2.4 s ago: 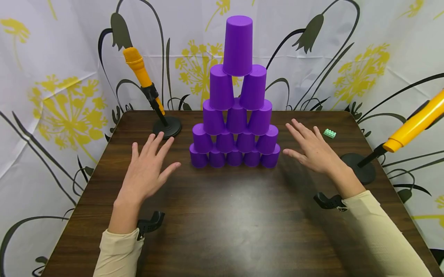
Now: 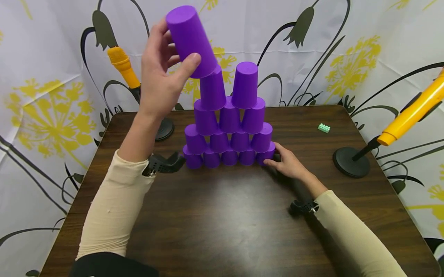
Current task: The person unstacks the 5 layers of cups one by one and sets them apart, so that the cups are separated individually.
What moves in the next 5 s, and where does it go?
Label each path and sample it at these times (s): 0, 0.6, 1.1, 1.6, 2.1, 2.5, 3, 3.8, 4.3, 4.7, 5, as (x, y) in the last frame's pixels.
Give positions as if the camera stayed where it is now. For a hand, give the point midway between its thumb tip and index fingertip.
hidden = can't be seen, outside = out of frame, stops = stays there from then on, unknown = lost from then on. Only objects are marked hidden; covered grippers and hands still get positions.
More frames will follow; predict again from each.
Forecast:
purple plastic cup: (192, 42) (117, 146) (102, 165) (107, 161) stops
purple plastic cup: (212, 92) (212, 92) (212, 92) (212, 92) (212, 92) (212, 92) (212, 92) (212, 85) (211, 85) (166, 101) (141, 139)
left hand: (182, 43) (109, 143) (92, 162) (97, 159) (96, 161) (84, 154) (118, 111) (202, 87) (200, 87) (158, 102) (133, 138)

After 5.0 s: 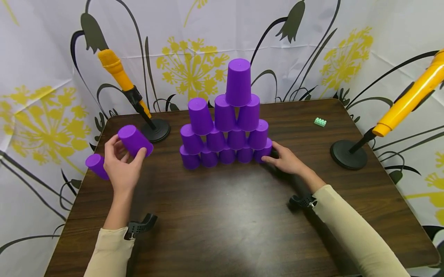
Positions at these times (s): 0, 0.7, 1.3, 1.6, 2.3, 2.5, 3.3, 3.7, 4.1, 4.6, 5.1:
purple plastic cup: (136, 142) (126, 165) (121, 163) (121, 163) (117, 160) stops
purple plastic cup: (239, 82) (239, 82) (239, 82) (239, 82) (239, 82) (239, 82) (238, 81) (215, 77) (137, 115) (146, 159) (143, 161)
left hand: (127, 141) (116, 165) (112, 168) (113, 171) (155, 119) (181, 97) (232, 77) (205, 72) (126, 112) (137, 155) (135, 157)

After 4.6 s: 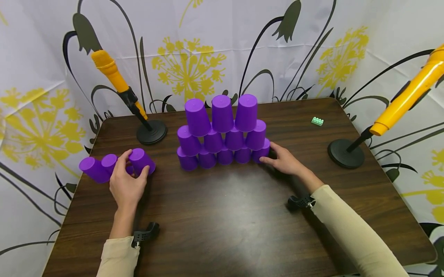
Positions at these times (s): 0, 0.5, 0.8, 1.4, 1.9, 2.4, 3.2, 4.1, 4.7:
purple plastic cup: (198, 117) (198, 117) (198, 117) (198, 117) (198, 117) (198, 117) (196, 119) (158, 157) (159, 159)
left hand: (133, 158) (131, 159) (128, 158) (126, 158) (137, 139) (178, 118) (187, 116) (151, 153) (153, 155)

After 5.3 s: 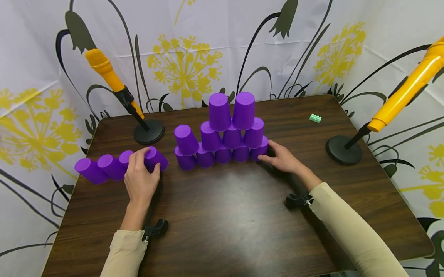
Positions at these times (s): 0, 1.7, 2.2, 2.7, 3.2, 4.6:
purple plastic cup: (219, 112) (220, 111) (216, 112) (149, 143) (87, 185) (88, 187)
left hand: (147, 156) (214, 109) (208, 110) (137, 141) (74, 180) (70, 172)

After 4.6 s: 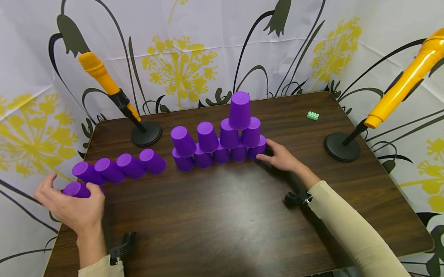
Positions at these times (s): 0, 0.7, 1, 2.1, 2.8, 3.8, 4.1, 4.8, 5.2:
purple plastic cup: (240, 110) (240, 110) (240, 110) (204, 145) (106, 189) (109, 189) (109, 189) (105, 189) (105, 189)
left hand: (66, 177) (189, 121) (228, 107) (195, 145) (98, 183) (99, 185) (94, 185) (145, 150) (172, 136)

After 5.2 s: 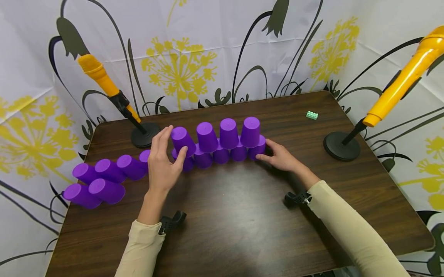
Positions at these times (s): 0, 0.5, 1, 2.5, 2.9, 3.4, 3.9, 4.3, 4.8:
purple plastic cup: (183, 142) (183, 142) (137, 167) (130, 186) stops
purple plastic cup: (207, 137) (207, 137) (207, 137) (207, 137) (207, 137) (207, 137) (209, 137) (208, 136) (169, 158)
left hand: (172, 137) (175, 139) (128, 165) (119, 184) (114, 177) (173, 152) (203, 133) (202, 132) (162, 157)

